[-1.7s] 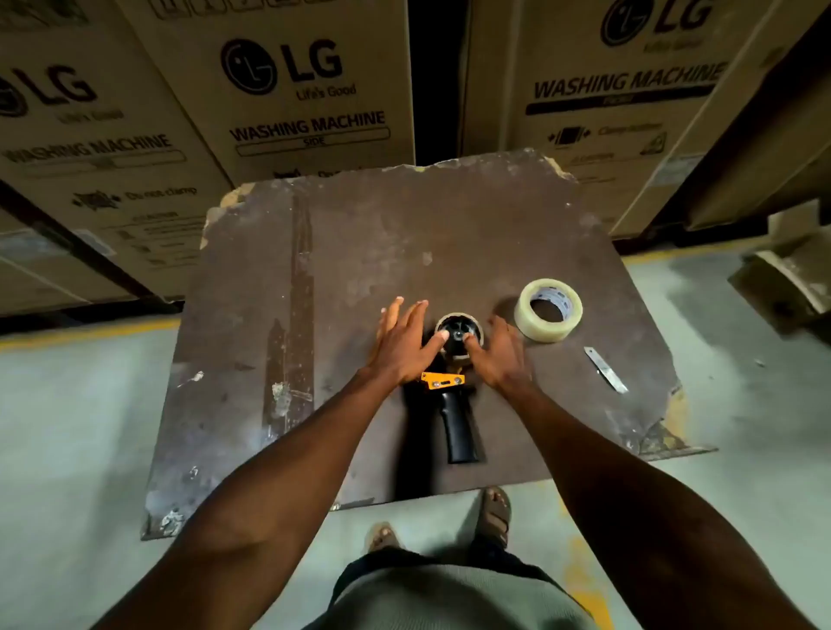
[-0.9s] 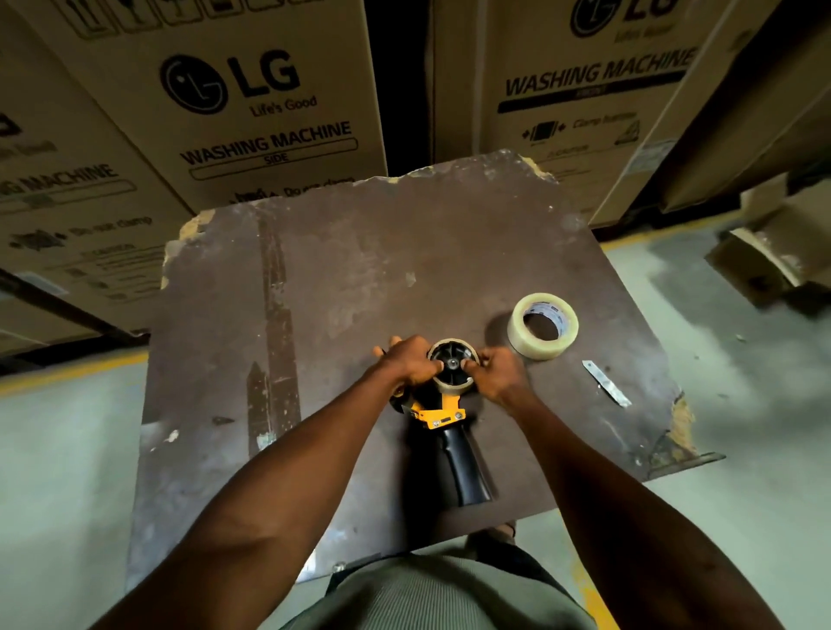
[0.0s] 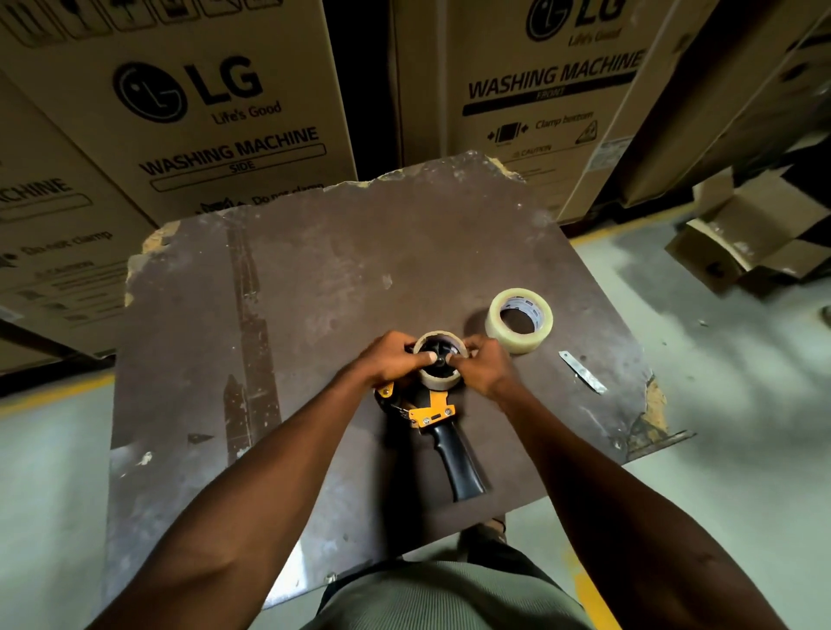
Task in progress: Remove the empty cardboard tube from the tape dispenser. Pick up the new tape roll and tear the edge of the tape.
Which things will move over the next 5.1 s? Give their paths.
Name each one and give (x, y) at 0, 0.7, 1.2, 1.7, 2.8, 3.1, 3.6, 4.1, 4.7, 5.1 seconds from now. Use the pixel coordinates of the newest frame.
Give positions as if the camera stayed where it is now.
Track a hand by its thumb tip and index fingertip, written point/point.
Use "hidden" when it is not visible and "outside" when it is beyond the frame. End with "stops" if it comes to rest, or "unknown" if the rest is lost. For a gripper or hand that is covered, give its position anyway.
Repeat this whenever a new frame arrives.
yellow and black tape dispenser: (432, 412) (432, 412) (432, 412) (432, 412) (432, 412) (432, 412) (436, 410) (436, 410) (452, 381) (455, 325)
empty cardboard tube: (440, 359) (438, 358) (438, 356) (443, 351) (589, 403) (596, 398) stops
left hand: (436, 360)/(430, 364) (434, 384)/(433, 332) (436, 381)/(435, 330) (438, 379)/(434, 324) (470, 393)/(447, 350) (468, 406)/(433, 363) (414, 426)/(388, 378) (390, 435)/(368, 383) (391, 422)/(372, 391) (374, 342)/(353, 321)
right hand: (445, 360)/(450, 355) (443, 388)/(442, 340) (442, 386)/(444, 338) (450, 386)/(458, 337) (592, 440)/(631, 394) (561, 437)/(580, 399) (447, 447)/(479, 454) (430, 443)/(434, 456) (446, 429)/(455, 434) (443, 382)/(451, 388)

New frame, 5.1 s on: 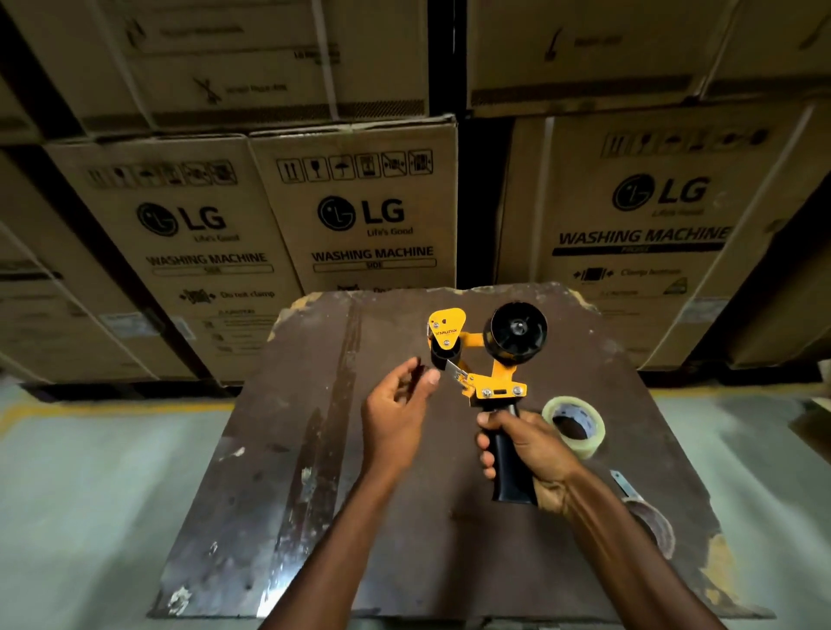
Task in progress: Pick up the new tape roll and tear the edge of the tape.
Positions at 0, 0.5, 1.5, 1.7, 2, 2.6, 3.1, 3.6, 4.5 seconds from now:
yellow and black tape dispenser: (496, 386) (495, 370) (503, 357) (503, 361) (494, 385) (452, 463) (449, 477) (456, 484) (456, 484)
left hand: (432, 375)/(422, 358) (452, 349)/(448, 356) (459, 362)/(457, 357) (459, 365)/(447, 357) (447, 387)/(424, 359) (422, 424)/(402, 394) (405, 430)/(388, 397) (428, 439)/(421, 409) (557, 414)/(535, 394)
right hand: (476, 421)/(481, 427) (475, 407)/(484, 412) (483, 392)/(491, 395) (484, 395)/(492, 396) (477, 422)/(482, 424) (445, 497)/(443, 503) (438, 510)/(441, 522) (487, 478)/(525, 461) (559, 438)/(578, 382)

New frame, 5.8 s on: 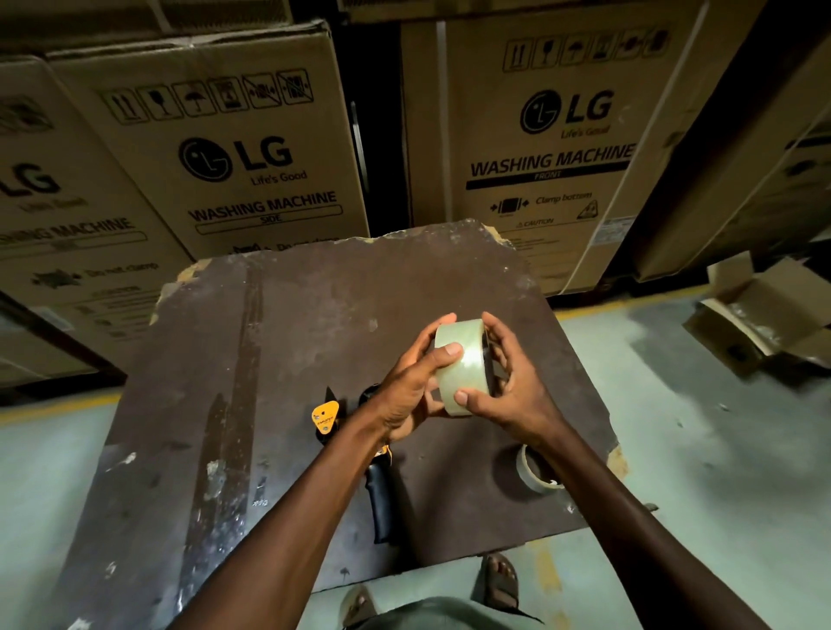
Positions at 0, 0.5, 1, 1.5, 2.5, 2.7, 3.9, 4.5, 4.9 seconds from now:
roll of clear tape: (464, 368) (452, 383) (427, 384) (428, 392) (424, 384) (424, 384) (437, 388) (440, 392) (443, 380)
left hand: (463, 348)/(460, 317) (453, 362)/(450, 338) (426, 345)/(435, 339) (431, 355)/(429, 343) (426, 346)/(432, 331) (427, 353)/(428, 331) (439, 377)/(426, 347) (436, 370)/(434, 351) (419, 336)/(419, 334)
right hand: (456, 397)/(481, 319) (453, 396)/(461, 330) (427, 431)/(437, 330) (425, 400)/(439, 332) (422, 428)/(437, 322) (419, 413)/(438, 318) (437, 414)/(436, 331) (444, 418)/(433, 335) (446, 403)/(444, 316)

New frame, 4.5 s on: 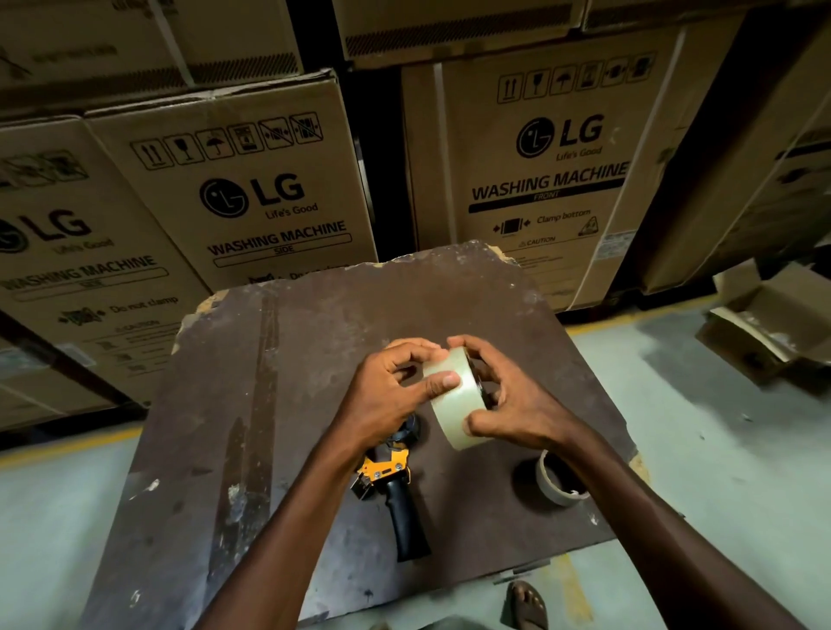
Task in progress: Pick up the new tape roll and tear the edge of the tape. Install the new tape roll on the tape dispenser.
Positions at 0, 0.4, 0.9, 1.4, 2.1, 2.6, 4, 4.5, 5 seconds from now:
roll of clear tape: (458, 397) (460, 385) (487, 351) (493, 360) (468, 371) (432, 379) (409, 400) (399, 405) (393, 408)
left hand: (454, 375)/(450, 359) (435, 344)/(435, 343) (445, 352)/(444, 357) (435, 368)/(439, 371) (394, 364)/(410, 368) (394, 408)/(388, 401) (365, 417)/(372, 417) (365, 426)/(363, 427) (360, 433)/(357, 431)
right hand: (464, 423)/(448, 344) (465, 407)/(458, 326) (478, 358)/(509, 314) (492, 366)/(512, 331) (464, 395)/(490, 347) (425, 417)/(453, 365) (412, 438)/(433, 401) (401, 445)/(412, 415) (391, 451)/(407, 414)

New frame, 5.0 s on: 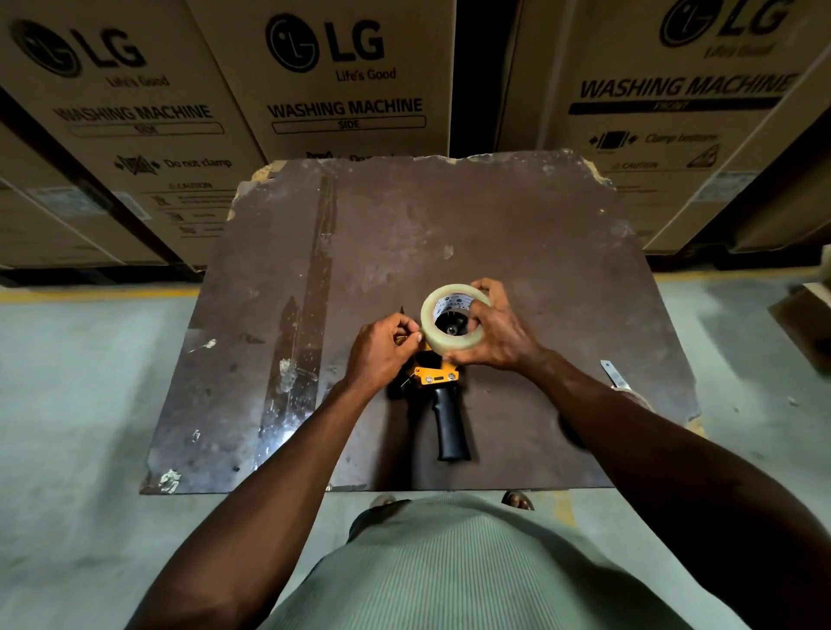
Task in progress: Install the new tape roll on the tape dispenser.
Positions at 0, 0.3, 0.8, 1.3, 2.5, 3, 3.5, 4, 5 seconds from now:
roll of clear tape: (456, 320) (454, 320) (452, 323) (455, 325) (455, 327) (456, 328) (458, 326) (457, 337) (457, 338)
left hand: (418, 337)/(417, 335) (417, 337)/(414, 334) (439, 340)/(424, 299) (446, 339)/(424, 297) (442, 351)/(435, 302) (442, 354)/(435, 304) (447, 347)/(436, 301) (447, 355)/(430, 306) (447, 360)/(433, 305)
right hand: (447, 361)/(468, 329) (445, 365)/(468, 335) (444, 367)/(460, 320) (467, 321)/(464, 303) (475, 329)/(469, 305) (473, 334)/(471, 307) (475, 323)/(470, 304) (472, 327)/(469, 313) (472, 327)/(472, 312)

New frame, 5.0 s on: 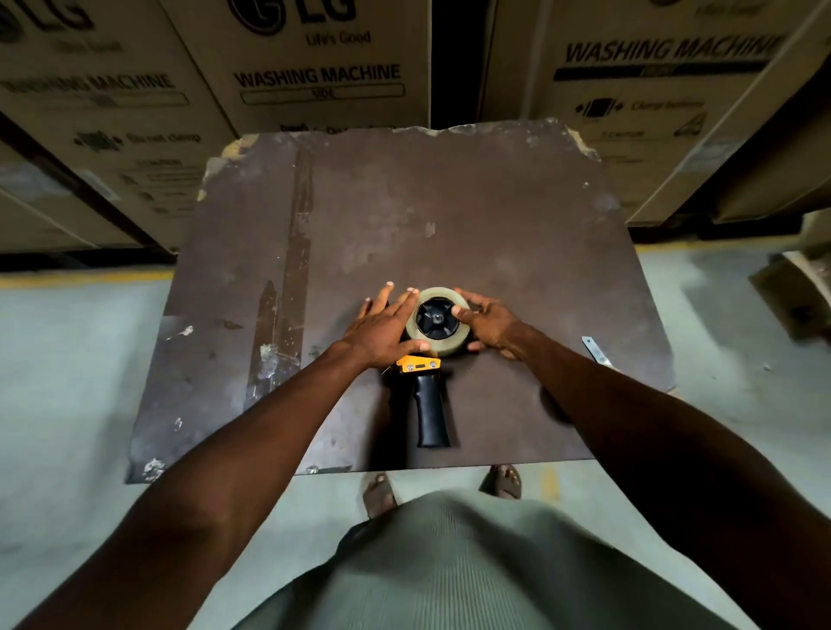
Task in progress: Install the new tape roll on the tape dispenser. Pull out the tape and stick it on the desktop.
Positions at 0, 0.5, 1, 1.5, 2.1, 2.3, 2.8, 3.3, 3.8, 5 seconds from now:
yellow and black tape dispenser: (419, 365) (419, 365) (419, 365) (419, 365) (419, 365) (419, 365) (425, 367) (428, 363) (427, 366) (443, 377)
left hand: (429, 342)/(414, 287) (407, 344)/(401, 320) (409, 342)/(401, 322) (409, 342)/(406, 345) (407, 343)/(408, 347) (407, 347)/(406, 348) (406, 345)/(407, 344) (393, 363)/(393, 363) (374, 372)/(376, 377) (349, 337)/(345, 342)
right hand: (454, 308)/(454, 292) (448, 316)/(456, 307) (451, 327)/(466, 308) (456, 337)/(467, 307) (427, 348)/(458, 305) (426, 349)/(457, 303) (408, 403)/(420, 408) (420, 391)/(423, 397) (422, 393)/(426, 399) (447, 404)/(451, 412)

